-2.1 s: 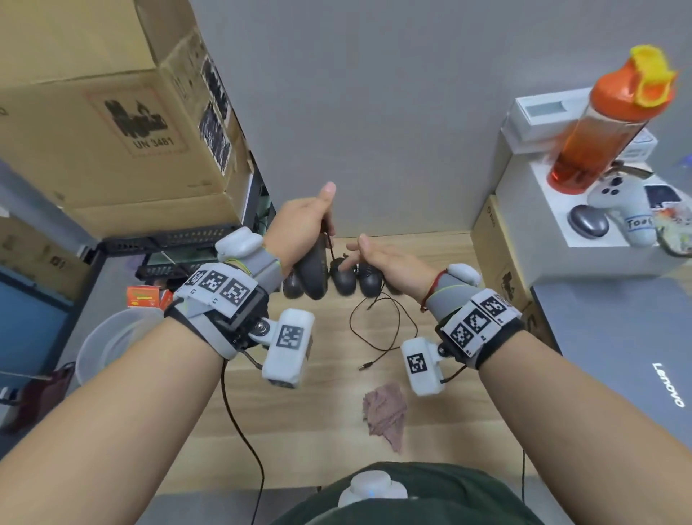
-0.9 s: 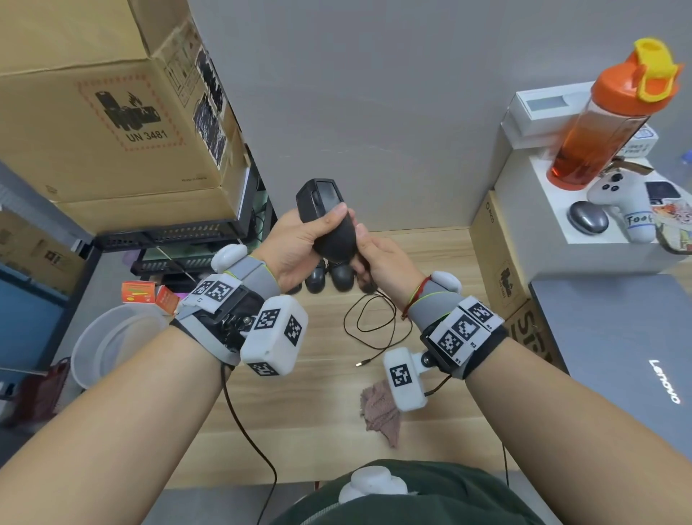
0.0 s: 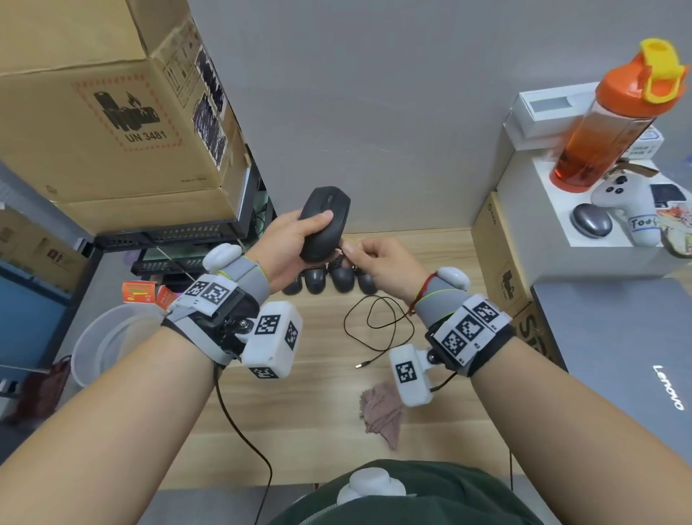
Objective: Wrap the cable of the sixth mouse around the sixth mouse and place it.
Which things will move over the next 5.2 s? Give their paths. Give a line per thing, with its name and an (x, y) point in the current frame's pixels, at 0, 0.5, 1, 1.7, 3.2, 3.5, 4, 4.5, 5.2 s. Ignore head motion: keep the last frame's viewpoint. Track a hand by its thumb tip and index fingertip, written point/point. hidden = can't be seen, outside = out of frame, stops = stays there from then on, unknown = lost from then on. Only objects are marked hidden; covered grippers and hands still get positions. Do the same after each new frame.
black wired mouse: (323, 222) (322, 255) (359, 266) (334, 252) (364, 235) (334, 220) (359, 257) (336, 212) (361, 236)
left hand: (332, 216)/(334, 224) (339, 264)/(326, 248) (368, 287)/(366, 257) (343, 278)/(345, 246) (364, 261)/(367, 223) (345, 244)/(337, 211) (356, 282)/(361, 253) (346, 235)/(333, 207) (361, 262)/(360, 226)
right hand: (342, 241)/(347, 268) (380, 227)/(393, 236) (370, 228)/(378, 242) (349, 246)/(353, 260) (369, 242)/(366, 254) (349, 251)/(350, 273) (358, 215)/(371, 230) (347, 254)/(345, 271) (374, 235)/(369, 244)

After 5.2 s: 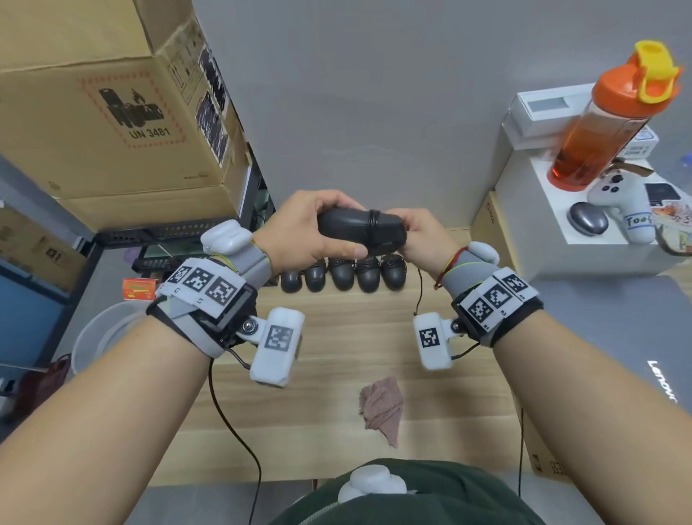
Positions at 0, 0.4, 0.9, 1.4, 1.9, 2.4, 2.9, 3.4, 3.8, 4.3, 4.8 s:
black wired mouse: (362, 231) (336, 220) (363, 252) (330, 207) (331, 230) (349, 236) (354, 250) (345, 255) (344, 284) (332, 337) (331, 321)
small pink cloth: (382, 408) (382, 408) (382, 408) (382, 408) (382, 408) (382, 408) (382, 408) (382, 408) (382, 408) (377, 402) (347, 306)
left hand: (362, 256)/(362, 221) (346, 241)/(334, 214) (364, 271)/(368, 239) (341, 220)/(320, 205) (344, 226)/(334, 206) (355, 216)/(349, 210) (374, 249)/(355, 232) (351, 232)/(335, 229) (346, 269)/(352, 265) (331, 322)/(334, 325) (329, 308)/(336, 311)
right hand: (374, 231)/(370, 240) (350, 248)/(355, 267) (376, 204)/(378, 219) (349, 252)/(356, 271) (351, 228)/(346, 241) (347, 232)/(376, 251) (348, 225)/(378, 241) (352, 250)/(365, 230) (358, 279)/(362, 267) (378, 414)/(383, 390) (348, 323)/(358, 318)

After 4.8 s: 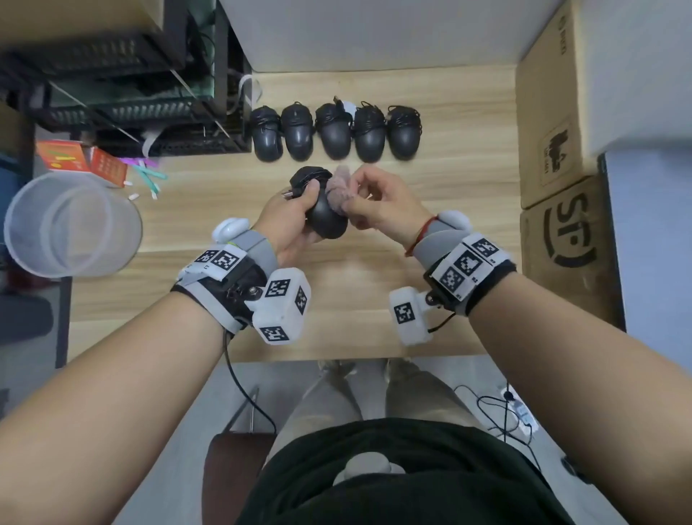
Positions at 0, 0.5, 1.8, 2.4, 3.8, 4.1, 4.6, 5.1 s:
black wired mouse: (320, 202) (310, 74) (314, 15) outside (376, 152) (382, 141) (370, 131) (380, 165)
small pink cloth: (339, 191) (327, 109) (389, 4) (349, 53) (402, 263) stops
left hand: (316, 186)/(326, 188) (300, 40)/(318, 66) outside/(326, 12) outside/(365, 4) (383, 132)/(381, 136) (389, 128)/(375, 124) (376, 121)/(345, 118) (396, 158)/(371, 152)
right hand: (342, 207)/(355, 201) (318, 144)/(339, 143) (354, 15)/(396, 12) (349, 50)/(356, 12) (376, 202)/(397, 102) (377, 172)/(386, 108) (358, 141)/(378, 105) (363, 168)/(385, 138)

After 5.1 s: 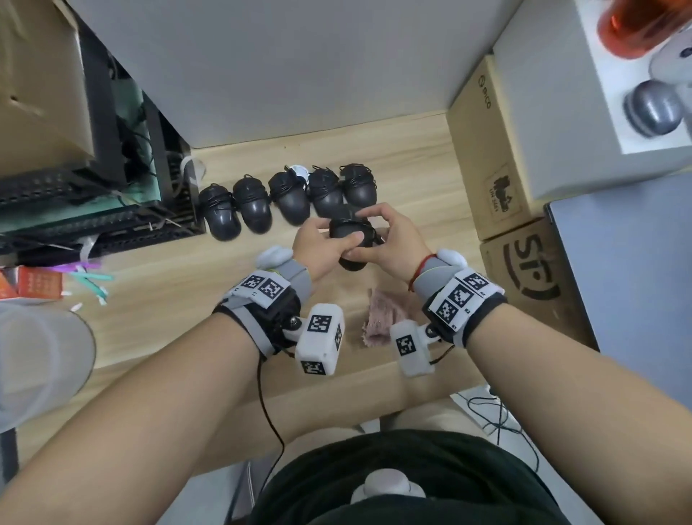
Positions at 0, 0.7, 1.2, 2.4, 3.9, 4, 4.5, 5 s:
black wired mouse: (353, 241) (376, 198) (395, 180) stops
small pink cloth: (385, 316) (385, 316) (385, 316) (385, 316) (236, 296) (206, 300) (129, 339) (185, 329)
left hand: (368, 234)/(339, 226) (391, 199)/(374, 189) (393, 198)/(371, 172) (362, 201)/(355, 194) (238, 305)/(232, 287) (209, 312)/(203, 289) (99, 344)/(108, 320) (183, 359)/(182, 342)
right hand: (341, 254)/(354, 218) (382, 182)/(389, 184) (383, 180)/(400, 177) (392, 163)/(414, 160) (240, 244)/(253, 221) (210, 293)/(213, 267) (130, 348)/(120, 337) (213, 334)/(215, 310)

